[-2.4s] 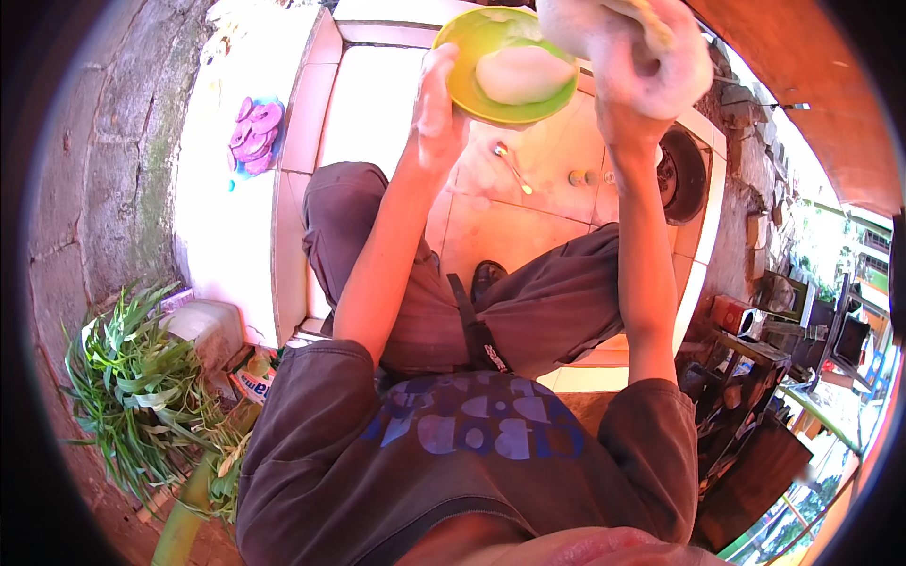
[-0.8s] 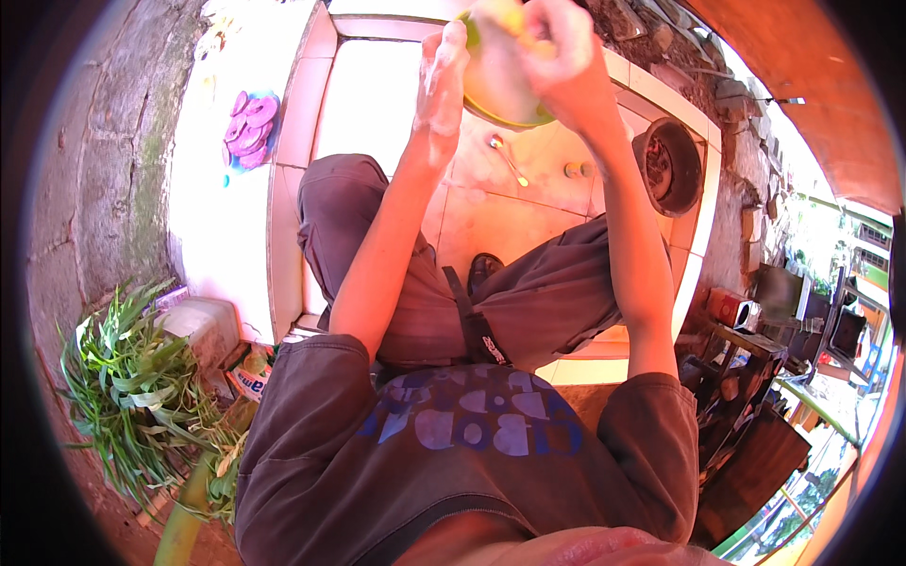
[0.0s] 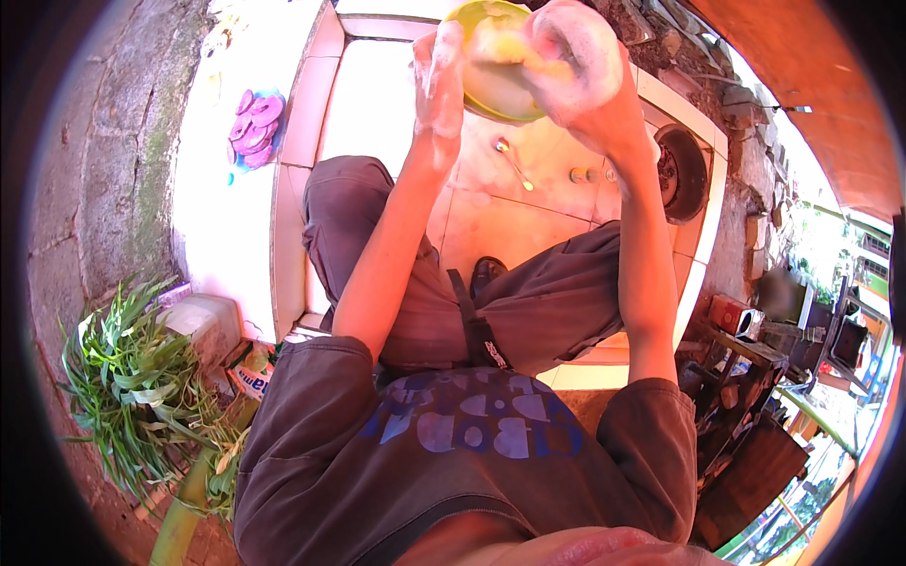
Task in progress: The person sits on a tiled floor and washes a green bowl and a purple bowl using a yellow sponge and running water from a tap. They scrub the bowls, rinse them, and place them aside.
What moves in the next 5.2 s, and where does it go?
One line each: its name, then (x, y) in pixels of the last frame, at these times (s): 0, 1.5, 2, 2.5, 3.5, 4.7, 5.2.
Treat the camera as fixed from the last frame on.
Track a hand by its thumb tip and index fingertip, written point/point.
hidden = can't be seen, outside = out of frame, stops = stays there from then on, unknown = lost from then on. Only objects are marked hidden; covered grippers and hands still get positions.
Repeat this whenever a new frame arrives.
green plastic bowl: (497, 64) (504, 68) (506, 77) (509, 74) (497, 89) (502, 111) (504, 80)
soapy yellow sponge: (510, 47) (549, 24) (516, 54) (528, 30) hidden hidden hidden
left hand: (449, 44)/(458, 26) (447, 38)/(463, 23) (457, 50)/(472, 28) (457, 40)/(474, 26) (457, 45)/(477, 43) (480, 61)/(494, 57) (477, 81)/(497, 22)
right hand: (532, 52)/(555, 36) (565, 33)/(569, 6) (531, 51)/(521, 26) (544, 40)/(546, 18) (496, 84)/(483, 85) (510, 130)/(491, 101) (574, 89)/(557, 48)

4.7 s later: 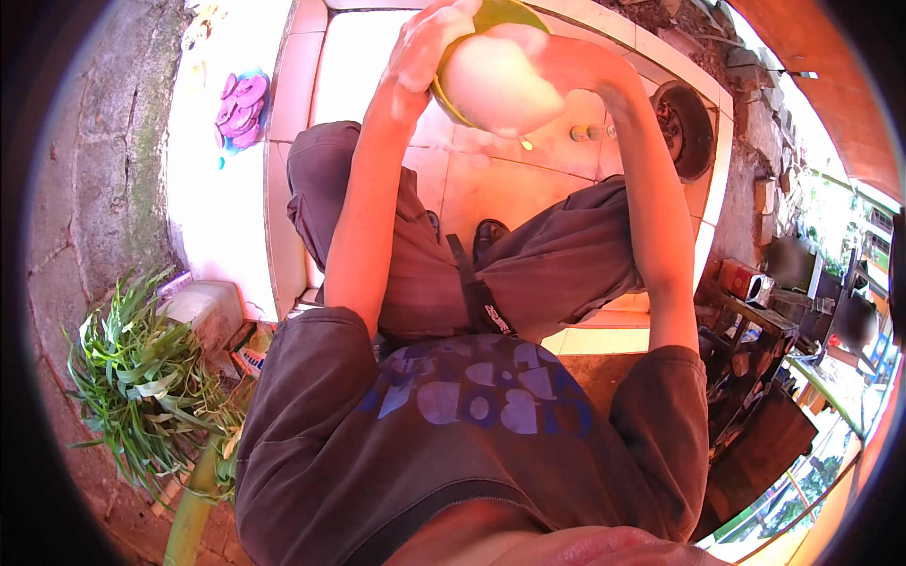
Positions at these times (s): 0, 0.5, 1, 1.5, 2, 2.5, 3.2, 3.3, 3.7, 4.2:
green plastic bowl: (488, 64) (483, 27) (492, 43) (493, 39) (489, 18) (509, 35) (480, 9) (483, 13) (493, 15) (487, 19)
left hand: (460, 15)/(476, 11) (452, 29)/outside (417, 40)/outside (420, 6)/outside outside outside (428, 14)/outside (427, 11)/(443, 3) (432, 7)/outside (421, 2)/outside
right hand: (498, 82)/(477, 56) (564, 38)/outside (490, 33)/(473, 17) (578, 9)/outside outside outside outside outside outside outside

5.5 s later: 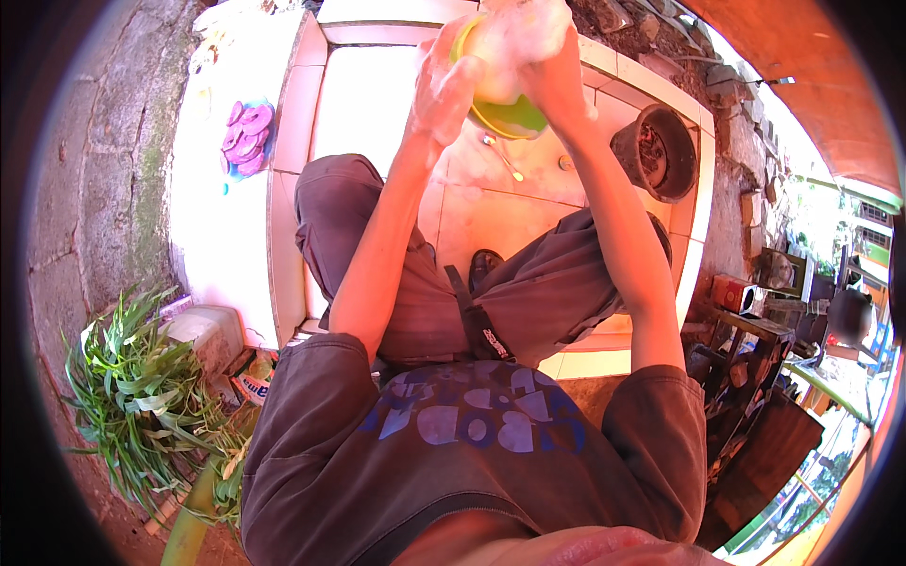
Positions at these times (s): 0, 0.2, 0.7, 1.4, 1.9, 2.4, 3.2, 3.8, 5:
green plastic bowl: (501, 78) (502, 77) (488, 66) (499, 77) (507, 82) (500, 45) (507, 58) (495, 50) (491, 43)
soapy yellow sponge: hidden hidden hidden (534, 18) (574, 16) (612, 17) (592, 19) (589, 20) (575, 7)
left hand: (481, 67)/(480, 23) (493, 69)/(484, 18) (478, 52)/(472, 2) (497, 78)/(481, 18) (491, 75)/(483, 23) (439, 48)/(461, 23) (449, 51)/(464, 43) (432, 59)/(444, 39) (438, 72)/(448, 62)
right hand: (524, 9)/outside outside outside outside outside outside outside outside outside

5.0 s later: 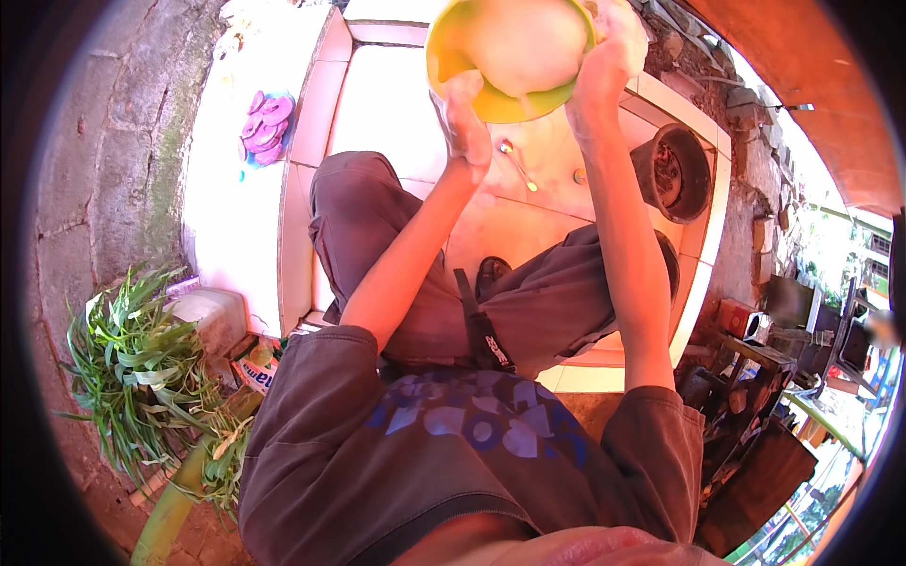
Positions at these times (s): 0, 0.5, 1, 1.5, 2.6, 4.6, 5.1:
green plastic bowl: (511, 52) (523, 64) (537, 76) (543, 64) (539, 80) (390, 114) (390, 114)
soapy yellow sponge: (596, 21) (607, 25) (604, 25) (682, 39) hidden (639, 10) (583, 39)
left hand: (457, 78)/(468, 68) (451, 43)/(468, 22) (470, 37)/(510, 28) (472, 45)/(509, 32) (495, 68)/(518, 62) (517, 94)/(524, 94) (399, 104)/(356, 112)
right hand: (606, 10)/(589, 9) outside/(618, 18) outside/(639, 17) (692, 13)/(677, 27) outside outside outside/(582, 1)

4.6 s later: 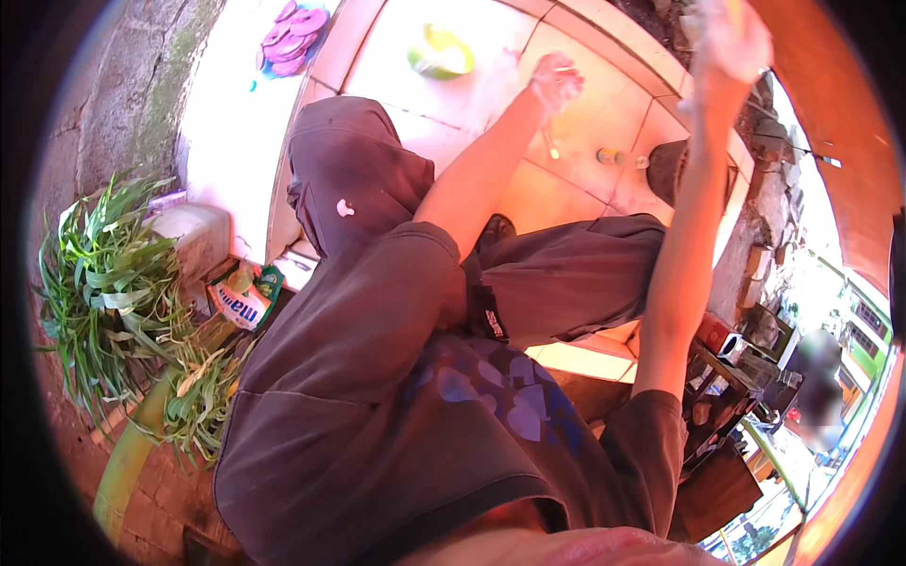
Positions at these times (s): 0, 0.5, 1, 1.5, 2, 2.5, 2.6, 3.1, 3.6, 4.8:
green plastic bowl: (442, 54) (442, 54) (442, 54) (472, 6) (511, 42) (509, 120) (508, 134) (517, 158) (514, 147) (506, 140)
soapy yellow sponge: (731, 17) (679, 21) (666, 11) (667, 7) (665, 7) hidden hidden hidden hidden (528, 158)
left hand: (565, 54)/(572, 56) (436, 36)/(388, 35) (429, 37)/(382, 20) (459, 32)/(423, 4) (503, 68)/(476, 27) (491, 129)/(484, 90) (496, 132)/(477, 96) (504, 153)/(456, 129) (489, 147)/(456, 131) (467, 139)/(450, 128)
right hand: outside outside outside outside outside (728, 6)/(702, 8) (727, 37)/(703, 37) (713, 144)/(701, 134) (565, 140)/(559, 133) (529, 153)/(529, 136)

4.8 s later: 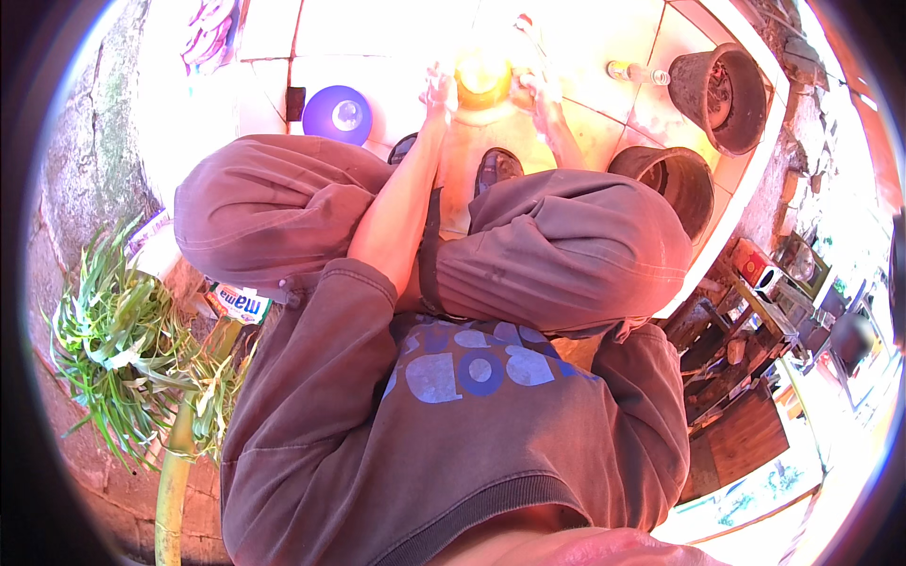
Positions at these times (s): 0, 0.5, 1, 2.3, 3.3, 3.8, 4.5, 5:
green plastic bowl: (481, 76) (485, 57) (483, 53) outside outside outside outside outside
left hand: (451, 75)/(431, 66) (446, 45)/(439, 41) (445, 29)/(464, 27) outside outside outside outside outside
right hand: (524, 81)/(522, 62) (524, 65)/(517, 56) (517, 51)/(513, 51) outside outside outside outside unknown

